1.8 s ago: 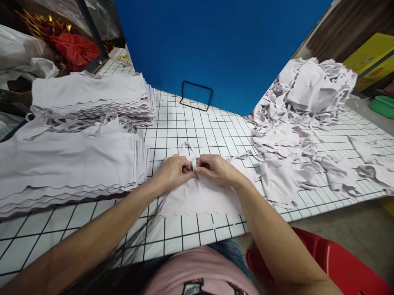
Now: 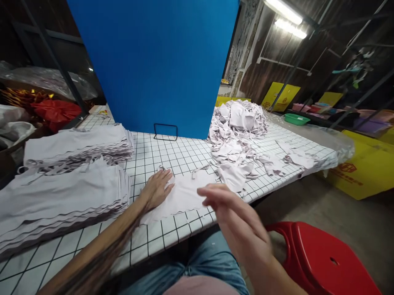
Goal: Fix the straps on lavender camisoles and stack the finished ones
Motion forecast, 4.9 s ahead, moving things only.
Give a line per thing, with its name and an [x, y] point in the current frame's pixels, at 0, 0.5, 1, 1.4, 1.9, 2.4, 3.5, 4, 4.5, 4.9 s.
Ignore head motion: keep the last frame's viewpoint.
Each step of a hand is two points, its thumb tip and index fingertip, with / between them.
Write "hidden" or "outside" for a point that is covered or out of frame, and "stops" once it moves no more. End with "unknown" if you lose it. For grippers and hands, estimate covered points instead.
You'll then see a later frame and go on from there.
lavender camisole: [233, 175] [233, 175] [233, 175] [236, 171] [199, 184] [195, 190] [196, 188] [186, 171] [199, 184] [190, 183]
left hand: [171, 184]/[171, 175] [171, 184]/[171, 174] [171, 184]/[171, 174] [199, 183]/[196, 170] [180, 169]/[175, 173] [187, 182]/[188, 180] [194, 163]/[189, 167] [151, 150]/[144, 154] [174, 154]/[168, 158] [200, 158]/[193, 165]

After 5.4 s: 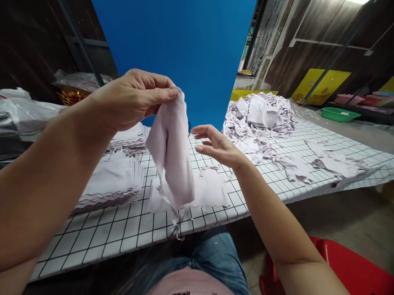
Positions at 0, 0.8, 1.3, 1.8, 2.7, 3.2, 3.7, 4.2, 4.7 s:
lavender camisole: [173, 149] [174, 91] [189, 129] [182, 142] [186, 186] [186, 188] [191, 188] [188, 188] [188, 189]
left hand: [180, 92]/[181, 101] [129, 60]/[129, 63] [147, 96]/[145, 100] unknown
right hand: [194, 150]/[191, 136] [226, 112]/[225, 111] [228, 112]/[228, 110] [225, 146]/[224, 147] [229, 206]/[221, 196] [226, 207]/[217, 191] [221, 157]/[223, 163] [208, 157]/[206, 157] [218, 165]/[219, 169]

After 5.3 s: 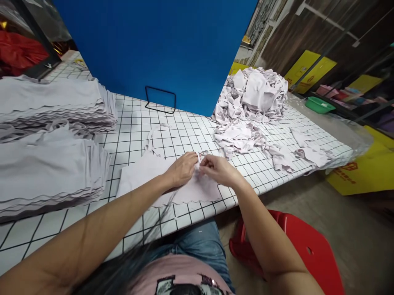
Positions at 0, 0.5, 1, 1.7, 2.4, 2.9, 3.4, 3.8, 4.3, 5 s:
left hand: [194, 165]/[199, 168] [200, 163]/[204, 165] [201, 162]/[201, 164] [199, 158]/[198, 159] [195, 152]/[194, 154] [192, 166]/[191, 165] [188, 162]/[189, 166] [189, 170]/[187, 168] [191, 169]/[186, 173] [189, 169]/[187, 173]
right hand: [202, 170]/[203, 169] [204, 169]/[207, 170] [197, 167]/[200, 168] [191, 165]/[195, 166] [205, 185]/[200, 187] [194, 155]/[196, 158] [190, 160]/[190, 161] [191, 160]/[191, 162] [188, 164]/[189, 166] [189, 165]/[189, 167]

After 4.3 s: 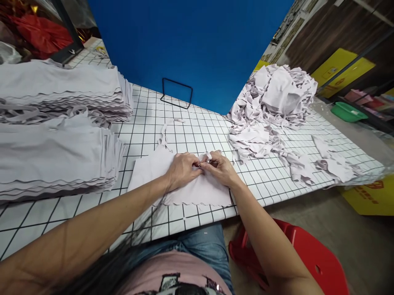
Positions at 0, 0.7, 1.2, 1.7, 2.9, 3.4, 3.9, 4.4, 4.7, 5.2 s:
lavender camisole: [183, 184] [184, 185] [184, 185] [182, 185] [178, 183] [181, 183] [182, 184] [176, 185] [172, 184] [172, 183]
left hand: [203, 169]/[198, 172] [201, 169]/[199, 173] [202, 169]/[199, 173] [203, 169]/[200, 172] [165, 147]/[160, 145] [163, 146]/[165, 147] [161, 147]/[165, 147] [159, 146]/[163, 144] [160, 146]/[164, 146] [172, 153]/[174, 149]
right hand: [201, 164]/[202, 165] [202, 165]/[202, 167] [204, 167]/[206, 170] [206, 154]/[206, 160] [174, 134]/[165, 130] [174, 139]/[164, 138] [168, 151]/[177, 158] [160, 167]/[174, 168] [183, 189]/[178, 194] [176, 143]/[173, 151]

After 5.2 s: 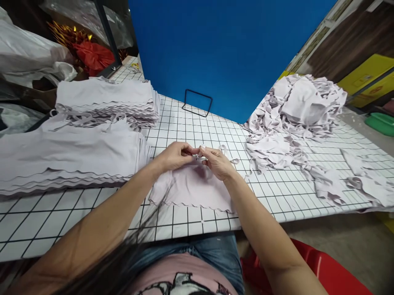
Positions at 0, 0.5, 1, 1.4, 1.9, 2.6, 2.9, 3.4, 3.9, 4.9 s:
lavender camisole: [193, 185] [193, 186] [194, 186] [195, 188] [194, 188] [193, 188] [192, 188] [197, 185] [193, 185] [174, 252]
lavender camisole: [270, 152] [270, 152] [270, 152] [270, 152] [270, 152] [270, 152] [270, 152] [270, 152] [270, 152] [301, 164]
left hand: [194, 157]/[196, 154] [198, 158]/[196, 164] [190, 162]/[190, 167] [189, 170]/[186, 167] [189, 171]/[185, 172] [190, 171]/[185, 172] [191, 171]/[187, 172] [191, 172]/[186, 171] [188, 169]/[183, 164] [213, 174]/[209, 167]
right hand: [200, 148]/[195, 155] [203, 145]/[196, 143] [192, 160]/[188, 157] [193, 163]/[193, 166] [189, 166]/[190, 167] [190, 166]/[190, 168] [193, 168]/[191, 171] [200, 145]/[195, 145] [182, 135]/[187, 137] [315, 191]/[310, 190]

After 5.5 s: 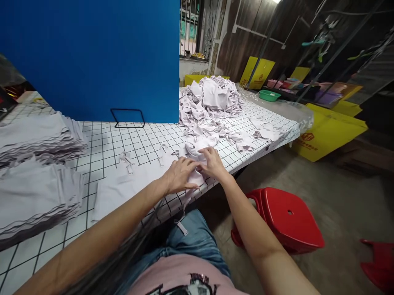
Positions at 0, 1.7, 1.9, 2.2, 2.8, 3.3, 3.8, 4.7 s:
lavender camisole: [196, 162] [166, 161] [153, 178] [148, 177] [204, 202] [161, 237] [93, 266] [141, 191]
left hand: [197, 183]/[198, 169] [129, 139]/[136, 138] [129, 135]/[136, 137] [129, 148]/[128, 151] [129, 178]/[123, 176] [177, 211]/[167, 203] unknown
right hand: [199, 164]/[198, 158] [199, 121]/[201, 129] [183, 148]/[176, 160] [180, 163]/[176, 165] [204, 140]/[202, 138] [180, 146]/[182, 151] [200, 293]/[193, 263] [295, 160]/[275, 152]

